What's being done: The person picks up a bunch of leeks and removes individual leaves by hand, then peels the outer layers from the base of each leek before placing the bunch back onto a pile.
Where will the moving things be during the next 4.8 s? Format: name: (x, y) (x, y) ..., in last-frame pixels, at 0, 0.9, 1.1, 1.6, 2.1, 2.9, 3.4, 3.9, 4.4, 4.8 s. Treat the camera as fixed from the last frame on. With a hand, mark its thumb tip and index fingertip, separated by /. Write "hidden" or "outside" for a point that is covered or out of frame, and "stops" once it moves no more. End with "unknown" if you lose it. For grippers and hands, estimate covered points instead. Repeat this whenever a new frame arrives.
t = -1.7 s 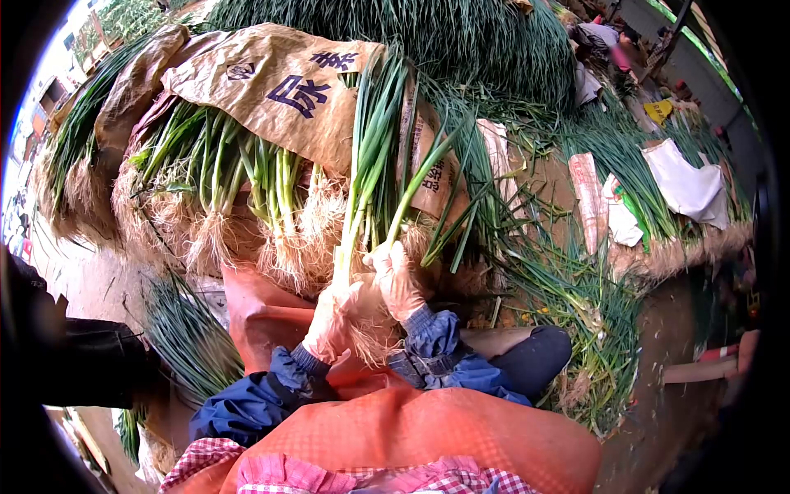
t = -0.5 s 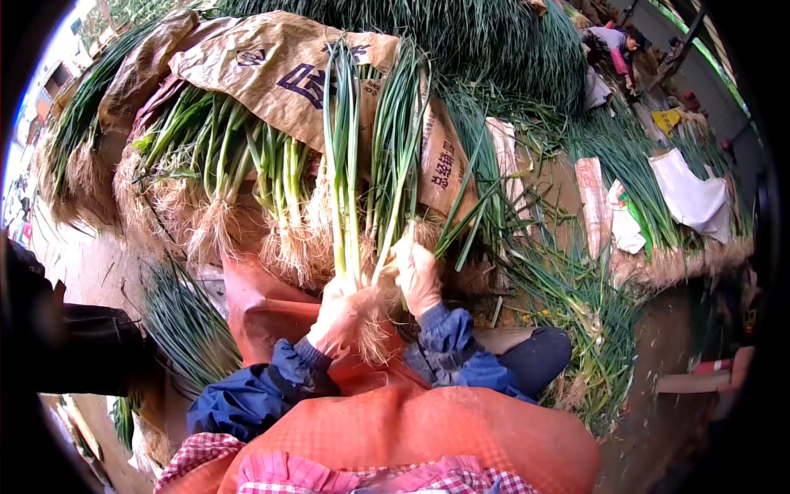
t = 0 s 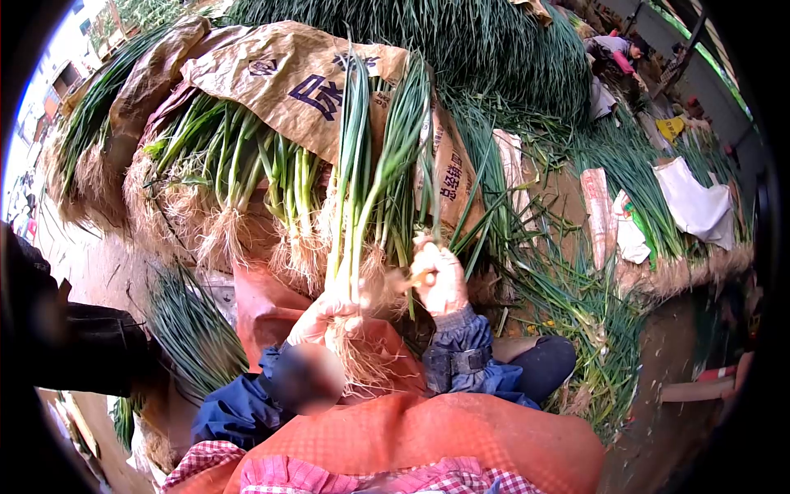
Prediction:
bunch of leeks: (353, 222) (352, 218) (361, 225) (354, 223) (359, 225) (360, 229) (372, 226) (369, 232) (366, 226) (350, 222)
handful of loose leek leaves: hidden (433, 261) (426, 239) (411, 275) (396, 274) (410, 277) (409, 261) (413, 263) (422, 272) (404, 245)
left hand: (343, 303)/(352, 294) (374, 298)/(368, 291) (380, 306)/(375, 296) (373, 300)/(365, 293) (380, 299)/(380, 279) (371, 310)/(373, 285) (357, 317)/(379, 292) (373, 311)/(380, 295) (366, 306)/(373, 295) (372, 311)/(368, 301)
right hand: (423, 244)/(413, 244) (411, 273)/(404, 283) (410, 243)/(405, 248) (399, 263)/(397, 260) (358, 281)/(351, 266) (389, 278)/(383, 278) (407, 265)/(400, 264) (410, 274)/(402, 272) (413, 283)/(412, 278) (395, 258)/(397, 253)

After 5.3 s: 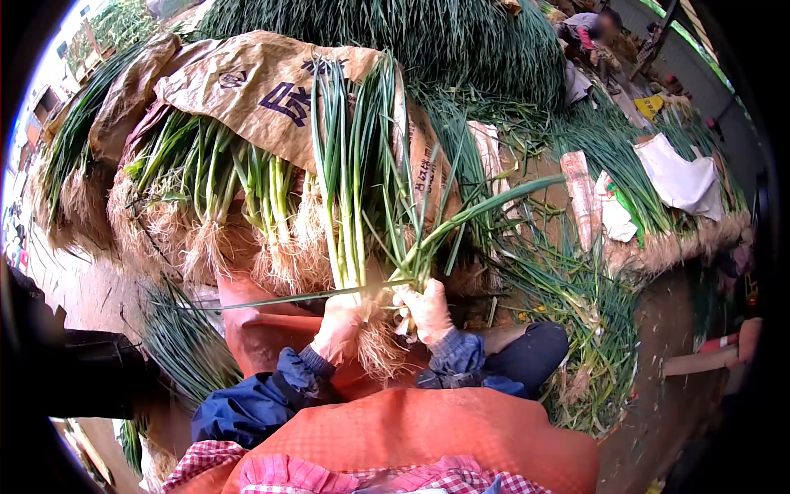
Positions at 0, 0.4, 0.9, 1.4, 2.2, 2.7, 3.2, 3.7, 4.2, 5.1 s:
bunch of leeks: (348, 222) (349, 219) (343, 232) (346, 233) (339, 233) (315, 221) (339, 221) (299, 201) (343, 210) (338, 213)
handful of loose leek leaves: (420, 257) (556, 271) hidden hidden hidden hidden hidden hidden hidden hidden
handful of leek leaves and peels: hidden hidden hidden hidden hidden hidden (413, 255) (385, 196) (418, 239) (436, 238)
left hand: (375, 301)/(373, 296) (363, 292)/(365, 285) (347, 310)/(359, 301) (336, 274)/(364, 272) (338, 301)/(345, 289) (347, 301)/(339, 292) (360, 302)/(355, 294) (321, 278)/(316, 271) (364, 277)/(358, 266) (358, 287)/(358, 272)
right hand: (396, 287)/(393, 286) (563, 301)/(566, 294) (373, 241)/(369, 240) (386, 265)/(380, 270) (402, 279)/(400, 274) (368, 274)/(379, 272) (392, 271)/(390, 268) (370, 217)/(379, 217) (406, 268)/(398, 270) (414, 249)/(407, 252)

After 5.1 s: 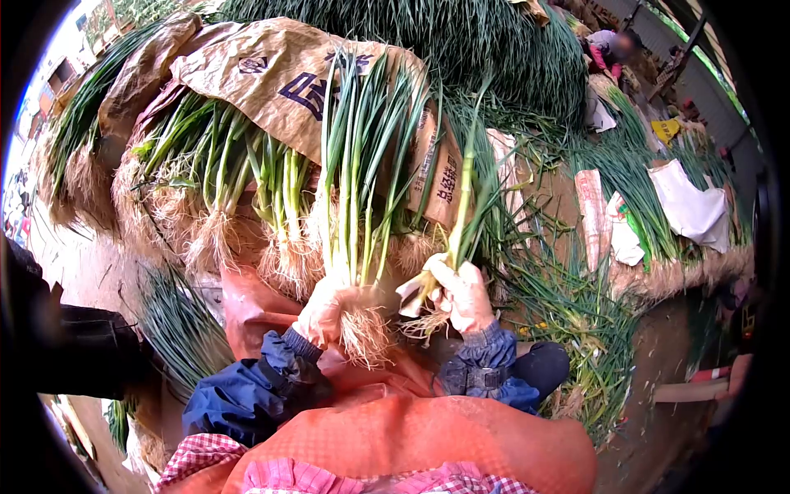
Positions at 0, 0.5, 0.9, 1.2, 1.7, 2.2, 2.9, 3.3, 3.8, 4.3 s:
bunch of leeks: (354, 216) (360, 215) (359, 217) (364, 217) (371, 210) (406, 223) (412, 223) (394, 226) (399, 246) (421, 239)
handful of leek leaves and peels: (454, 253) (420, 209) (422, 227) (429, 238) (452, 246) (458, 244) (643, 357) hidden hidden hidden
left hand: (368, 295)/(369, 279) (371, 291)/(371, 275) (373, 289)/(375, 273) (376, 288)/(378, 277) (388, 279)/(391, 272) (407, 284)/(417, 280) (423, 288)/(425, 276) (403, 304)/(409, 298) (385, 299)/(395, 298) (402, 325)/(406, 317)
right hand: (431, 262)/(423, 265) (397, 229)/(397, 226) (409, 248)/(397, 253) (425, 256)/(410, 256) (444, 275)/(434, 275) (436, 273)/(428, 277) (627, 373)/(640, 364) (447, 272)/(433, 279) (405, 306)/(391, 307) (509, 264)/(499, 262)

